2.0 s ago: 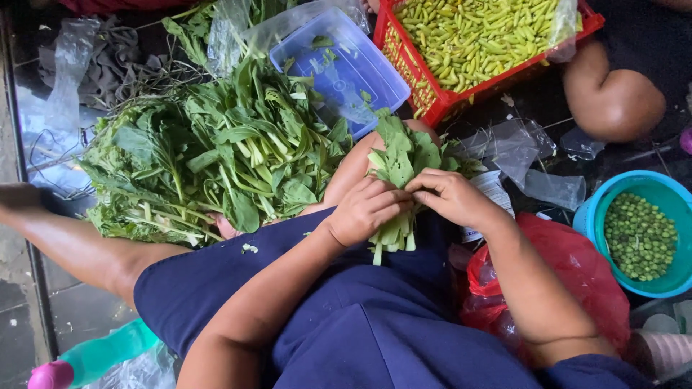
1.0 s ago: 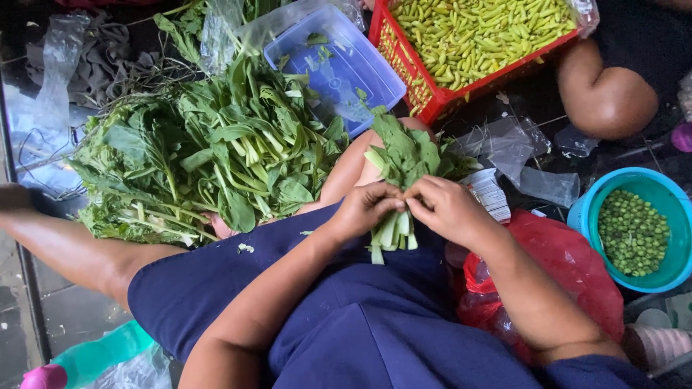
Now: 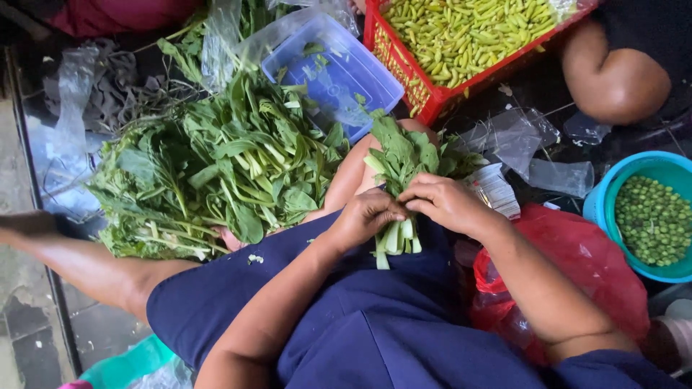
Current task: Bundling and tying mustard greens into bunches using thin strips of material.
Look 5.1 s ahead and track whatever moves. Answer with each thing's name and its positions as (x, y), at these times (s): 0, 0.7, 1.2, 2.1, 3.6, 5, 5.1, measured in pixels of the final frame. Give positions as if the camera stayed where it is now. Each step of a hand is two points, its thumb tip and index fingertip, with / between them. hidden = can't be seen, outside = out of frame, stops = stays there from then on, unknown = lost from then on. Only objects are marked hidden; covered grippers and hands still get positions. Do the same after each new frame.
bunch of mustard greens: (401, 182) (401, 183) (400, 183) (402, 180) (394, 138) (324, 67) (324, 67)
thin tying strip: (399, 204) (398, 206) (399, 207) (402, 198) (379, 172) hidden hidden
left hand: (404, 217)/(404, 217) (403, 221)/(403, 220) (396, 210)/(391, 204) (401, 205)/(404, 197) (370, 186)/(367, 163) (260, 156)/(245, 167) (255, 151)/(246, 165)
right hand: (409, 207)/(402, 203) (404, 205)/(400, 206) (406, 214)/(411, 212) (413, 197)/(401, 195) (380, 170)/(393, 131) (267, 159)/(266, 140) (266, 158)/(263, 138)

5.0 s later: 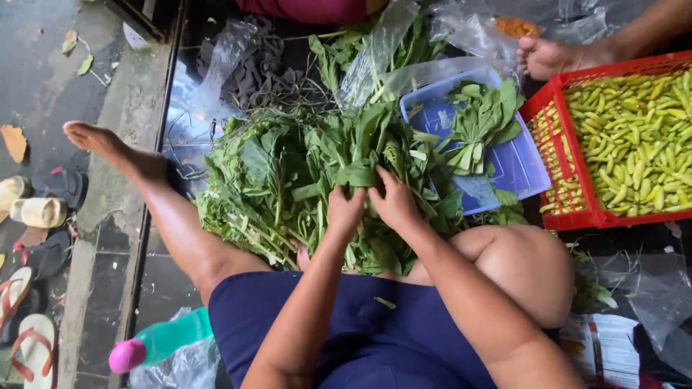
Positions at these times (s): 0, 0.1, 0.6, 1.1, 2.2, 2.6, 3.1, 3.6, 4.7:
bunch of mustard greens: (357, 160) (356, 158) (369, 156) (363, 156) (354, 210) (363, 214) (408, 170) (475, 174) (455, 191)
left hand: (366, 187)/(345, 186) (365, 183)/(348, 186) (373, 193)/(343, 177) (362, 187)/(343, 184) (360, 248)/(362, 237) (385, 280)/(357, 222) (316, 239)/(312, 226) (355, 207)/(351, 201) (353, 181)/(333, 173)
right hand: (372, 190)/(377, 169) (371, 191)/(375, 167) (412, 158)/(412, 153) (381, 186)/(396, 180) (370, 203)/(385, 194) (348, 225)/(383, 196) (402, 189)/(411, 170) (471, 190)/(455, 187) (447, 200)/(448, 197)

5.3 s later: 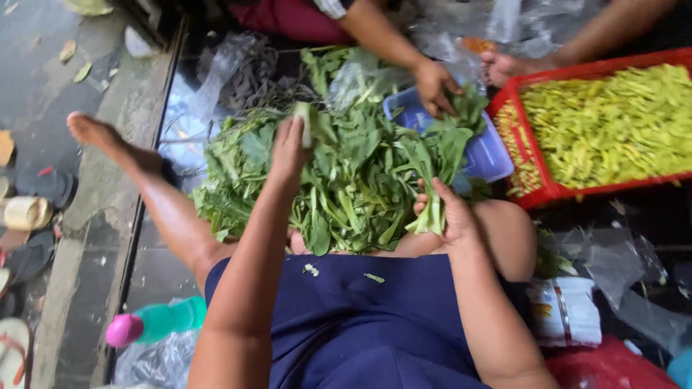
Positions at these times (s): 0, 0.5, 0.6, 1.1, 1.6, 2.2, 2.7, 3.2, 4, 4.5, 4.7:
bunch of mustard greens: (437, 178) (407, 219) (419, 217) (388, 246) (389, 261) (387, 261) (375, 253) (381, 238) (475, 254) (471, 258) (474, 260)
thin tying strip: hidden hidden hidden hidden hidden (581, 221) (588, 215) (477, 244) (467, 281) (450, 277) (445, 272)
left hand: (299, 116)/(303, 120) (409, 277)/(399, 259) (380, 245)/(382, 241) (369, 237)/(385, 235) (396, 269)/(406, 272) (397, 267)/(407, 271) (374, 257)/(389, 253) (386, 265)/(396, 255) (467, 292)/(463, 268) (438, 279)/(438, 254) (418, 271)/(416, 262)
right hand: (432, 182)/(426, 183) (407, 237)/(408, 211) (415, 233)/(427, 203) (415, 322)/(416, 281) (566, 230)/(558, 218) (604, 235)/(605, 226) (616, 215)/(619, 208) (500, 259)/(504, 256) (493, 294)/(477, 279) (487, 298)/(464, 281) (486, 297)/(467, 279)

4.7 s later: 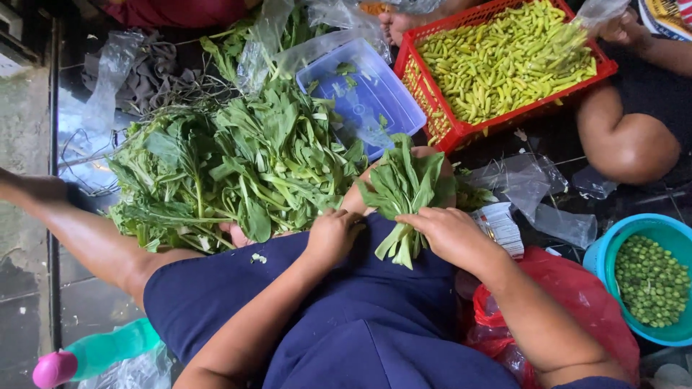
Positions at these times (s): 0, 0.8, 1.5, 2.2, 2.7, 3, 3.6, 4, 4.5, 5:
bunch of mustard greens: (403, 199) (405, 201) (404, 198) (394, 201) (398, 201) (399, 196) (394, 195) (389, 198) (393, 183) (348, 30)
thin tying strip: (384, 219) (380, 217) (378, 216) (397, 217) (401, 216) (406, 223) (405, 204) (404, 212) (396, 215) hidden
left hand: (362, 228)/(358, 221) (362, 209)/(359, 215) (365, 207)/(363, 213) (410, 231)/(405, 227) (410, 227)/(407, 225) (405, 218)/(401, 210) (405, 221)/(403, 217) (394, 225)/(395, 221) (382, 232)/(381, 189) (318, 108)/(282, 66)
right hand: (419, 228)/(402, 218) (419, 230)/(401, 224) (428, 233)/(405, 235) (413, 222)/(405, 198) (416, 211)/(415, 209) (406, 240)/(406, 238) (414, 205)/(402, 203) (414, 214)/(421, 213) (410, 214)/(415, 216) (351, 64)/(375, 54)

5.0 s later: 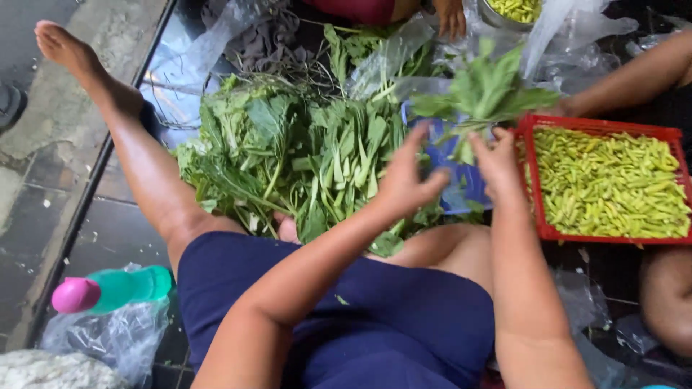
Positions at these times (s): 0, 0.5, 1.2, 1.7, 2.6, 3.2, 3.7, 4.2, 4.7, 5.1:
bunch of mustard greens: (481, 99) (458, 112) (458, 112) hidden hidden hidden hidden hidden hidden hidden
bunch of mustard greens: hidden (368, 145) (395, 151) (398, 181) (407, 202) (385, 222) (384, 229) (384, 207) (399, 236) (389, 234)
left hand: (449, 175)/(429, 120) (359, 177)/(345, 164) (369, 183)/(376, 168) (398, 230)/(394, 215) (381, 242)/(391, 242) (384, 259)/(387, 254) (368, 231)/(387, 250) (382, 235)/(389, 225) (396, 251)/(401, 247) (391, 254)/(398, 248)
right hand: (473, 133)/(497, 131) (362, 176)/(377, 174) (388, 159)/(391, 175) (404, 180)/(400, 187) (426, 206)/(432, 214) (385, 231)/(404, 224) (377, 270)/(394, 252) (503, 295)/(503, 277) (590, 297)/(586, 297) (560, 274)/(560, 276)

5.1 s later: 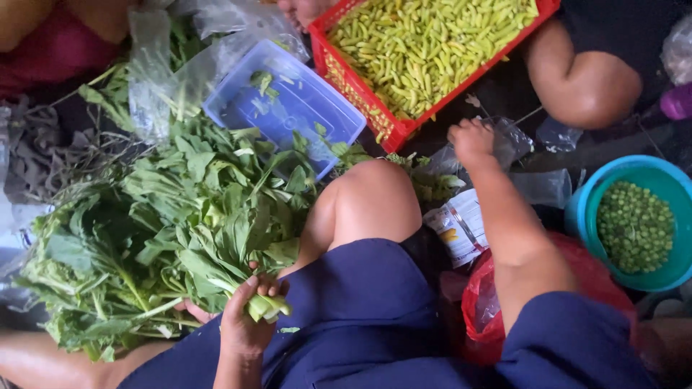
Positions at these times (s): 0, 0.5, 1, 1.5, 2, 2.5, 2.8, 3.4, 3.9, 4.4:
bunch of mustard greens: (236, 265) (207, 286) (13, 349) (352, 225) (350, 231) (349, 250) (348, 247) (348, 252) (352, 243) (348, 248)
thin tying strip: (481, 113) (492, 110) (407, 149) (391, 253) (332, 262) (341, 260) (354, 262) (363, 273) (377, 273) (358, 284)
left hand: (250, 280)/(258, 266) (229, 307)/(231, 285) (99, 348)/(125, 339) (394, 265)/(379, 246) (402, 300)/(362, 263) (334, 258)/(325, 254) (351, 278)/(349, 285) (370, 281)/(371, 272) (367, 267)/(363, 260) (363, 278)/(359, 268)
right hand: (452, 136)/(455, 137) (502, 99)/(502, 81) (408, 138)/(414, 126) (392, 254)/(394, 251) (373, 271)/(352, 271) (370, 267)/(346, 263) (378, 263)/(363, 257) (366, 275)/(361, 271) (385, 295)/(389, 289) (358, 312)/(362, 309)

